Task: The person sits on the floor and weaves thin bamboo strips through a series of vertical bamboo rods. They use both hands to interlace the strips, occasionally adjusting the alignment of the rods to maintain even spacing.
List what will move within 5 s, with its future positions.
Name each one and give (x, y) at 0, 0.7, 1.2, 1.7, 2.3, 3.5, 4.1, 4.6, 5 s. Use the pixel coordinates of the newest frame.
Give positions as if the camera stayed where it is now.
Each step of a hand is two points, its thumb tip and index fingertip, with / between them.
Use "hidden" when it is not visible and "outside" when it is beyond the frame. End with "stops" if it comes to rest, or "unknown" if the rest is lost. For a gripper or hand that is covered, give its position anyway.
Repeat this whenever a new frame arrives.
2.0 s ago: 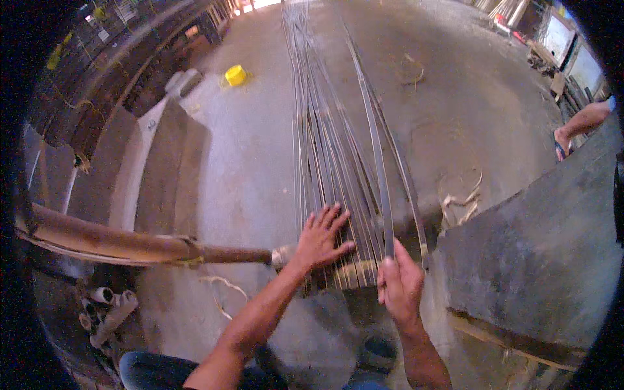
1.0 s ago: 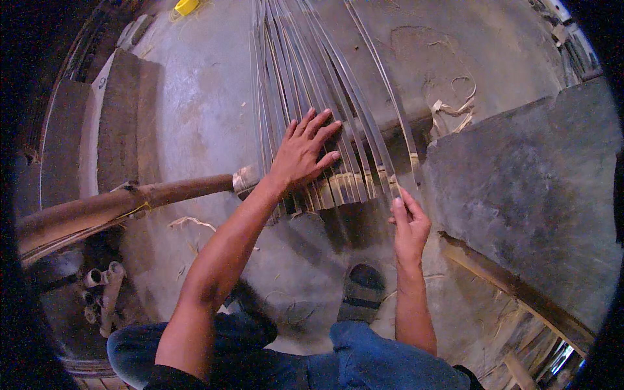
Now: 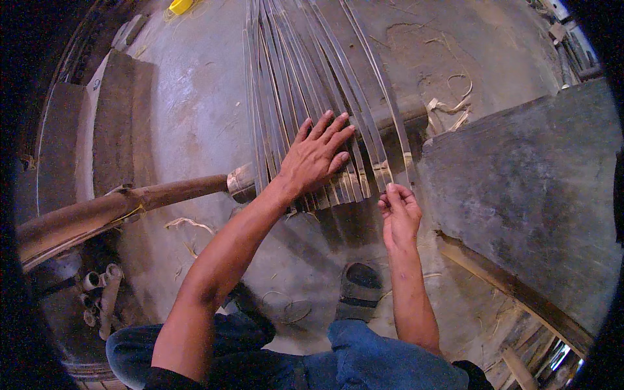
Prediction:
long thin bamboo strip: (385, 83) (385, 83) (385, 83) (385, 83) (385, 83) (385, 83) (385, 83) (378, 94) (253, 47)
long thin bamboo strip: hidden (341, 33) (307, 56) (334, 101) (327, 108) hidden hidden hidden hidden
left hand: (347, 154)/(352, 127) (344, 158)/(348, 129) (342, 158)/(345, 127) (341, 147)/(334, 116) (332, 141)/(326, 114) (335, 142)/(333, 116) (360, 150)/(358, 118) (356, 147)/(355, 117) (360, 154)/(358, 123)
right hand: (390, 187)/(393, 186) (371, 183)/(365, 164) (352, 182)/(341, 170) (373, 208)/(377, 198) (366, 204)/(366, 195) (380, 190)/(381, 191) (390, 189)/(389, 189) (402, 184)/(402, 178) (334, 235)/(325, 202)

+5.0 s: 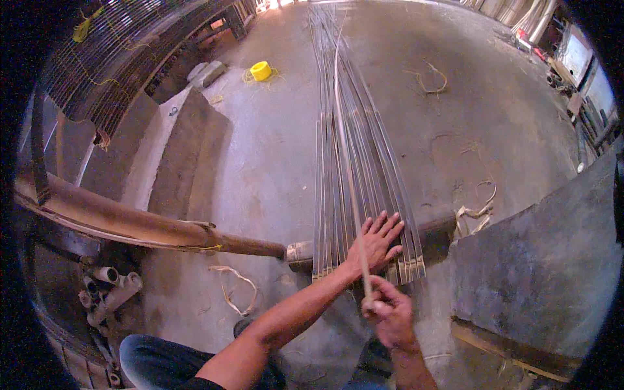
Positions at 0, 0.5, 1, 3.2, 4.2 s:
long thin bamboo strip: (345, 156) (329, 158) (330, 163) (306, 204) (305, 195)
right hand: (375, 304)/(371, 280) (327, 282)/(341, 263) (343, 314)/(346, 277) (335, 284)/(339, 284) (319, 287)/(321, 287)

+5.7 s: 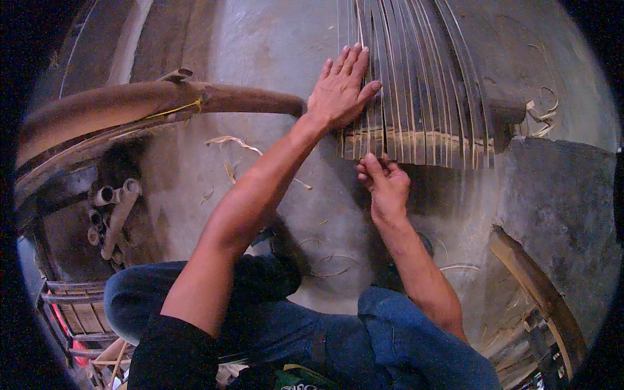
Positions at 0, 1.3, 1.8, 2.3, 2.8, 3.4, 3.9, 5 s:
long thin bamboo strip: (339, 39) (339, 39) (339, 39) (339, 39) hidden hidden (307, 26) (339, 59)
long thin bamboo strip: (478, 78) (478, 78) (478, 78) (478, 82) outside (343, 6) (346, 57) (346, 57)
left hand: (377, 83)/(363, 49) (416, 100)/(429, 78) (448, 101)/(448, 69) (457, 116)/(464, 88) (450, 123)/(462, 97) (336, 16)/(350, 29) (313, 45)/(316, 48) (346, 55)/(346, 51)
right hand: (368, 157)/(371, 157) (475, 171)/(471, 171) (464, 166)/(463, 167) (482, 168)/(477, 165) (524, 140)/(503, 108) (352, 140)/(356, 113) (313, 163)/(312, 158) (349, 163)/(343, 164)

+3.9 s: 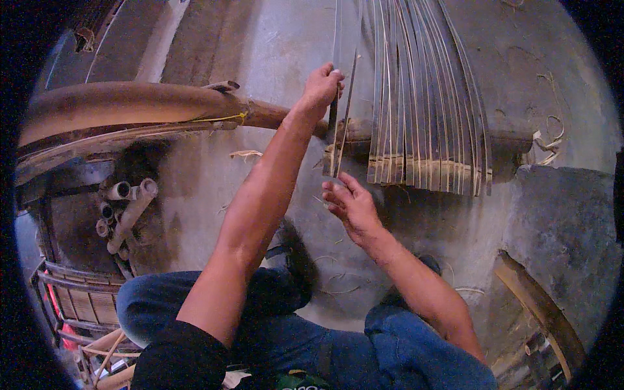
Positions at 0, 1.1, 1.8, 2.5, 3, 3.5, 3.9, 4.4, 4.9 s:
long thin bamboo strip: (336, 54) (364, 88) (372, 88) (376, 92) (372, 86) (375, 86) (373, 67) (377, 81) (358, 67)
left hand: (342, 72)/(343, 75) (372, 85)/(371, 80) (380, 88)/(374, 83) (381, 82)/(378, 75) (374, 79)/(374, 80) (377, 79)/(376, 80) (347, 62)/(354, 68) (375, 82)/(374, 86) (359, 76)/(362, 82)
right hand: (335, 184)/(334, 180) (369, 187)/(363, 187) (399, 136)/(380, 101) (400, 135)/(383, 101) unknown

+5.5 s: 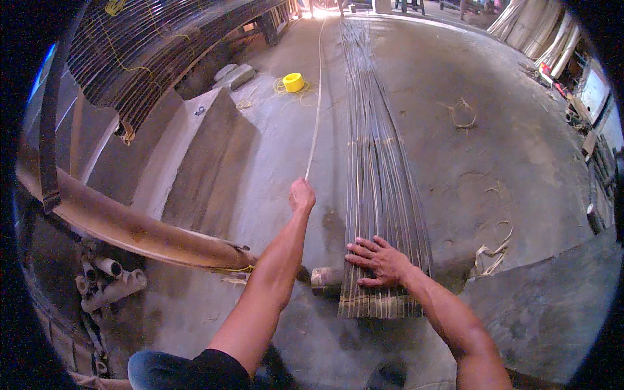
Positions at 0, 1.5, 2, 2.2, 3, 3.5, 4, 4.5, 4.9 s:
long thin bamboo strip: (315, 136) (310, 175) stops
long thin bamboo strip: (350, 161) (325, 155) (330, 152) (339, 235) stops
long thin bamboo strip: hidden hidden hidden (351, 162) (354, 229) (359, 244) (360, 249) (340, 179) (319, 154)
left hand: (307, 180)/(304, 184) (326, 199)/(331, 204) (330, 186)/(330, 189) (323, 196)/(322, 199) (357, 254)/(350, 242) (367, 252)/(364, 246) (366, 251)/(363, 250) (340, 255)/(340, 255) (323, 205)/(320, 204)
right hand: (361, 281)/(349, 256) (361, 282)/(350, 256) (361, 283)/(350, 257) (360, 283)/(349, 257) (362, 268)/(355, 239) unknown

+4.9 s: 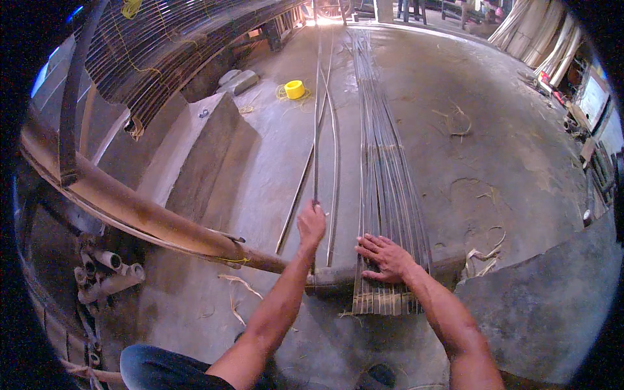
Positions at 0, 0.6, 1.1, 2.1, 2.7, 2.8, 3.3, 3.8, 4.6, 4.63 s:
long thin bamboo strip: (316, 156) (310, 148) (313, 173) stops
long thin bamboo strip: (363, 166) (363, 166) (363, 166) (365, 227) (357, 190) (365, 192) (351, 171) (341, 167) (343, 203) (343, 203)
left hand: (320, 207)/(317, 205) (304, 209)/(300, 206) (357, 248)/(355, 250) (361, 243)/(360, 243) (353, 267)/(360, 272) (361, 273)/(371, 280) (349, 247)/(356, 257) (342, 207)/(351, 217) (345, 244)/(340, 231) (347, 243)/(344, 233)

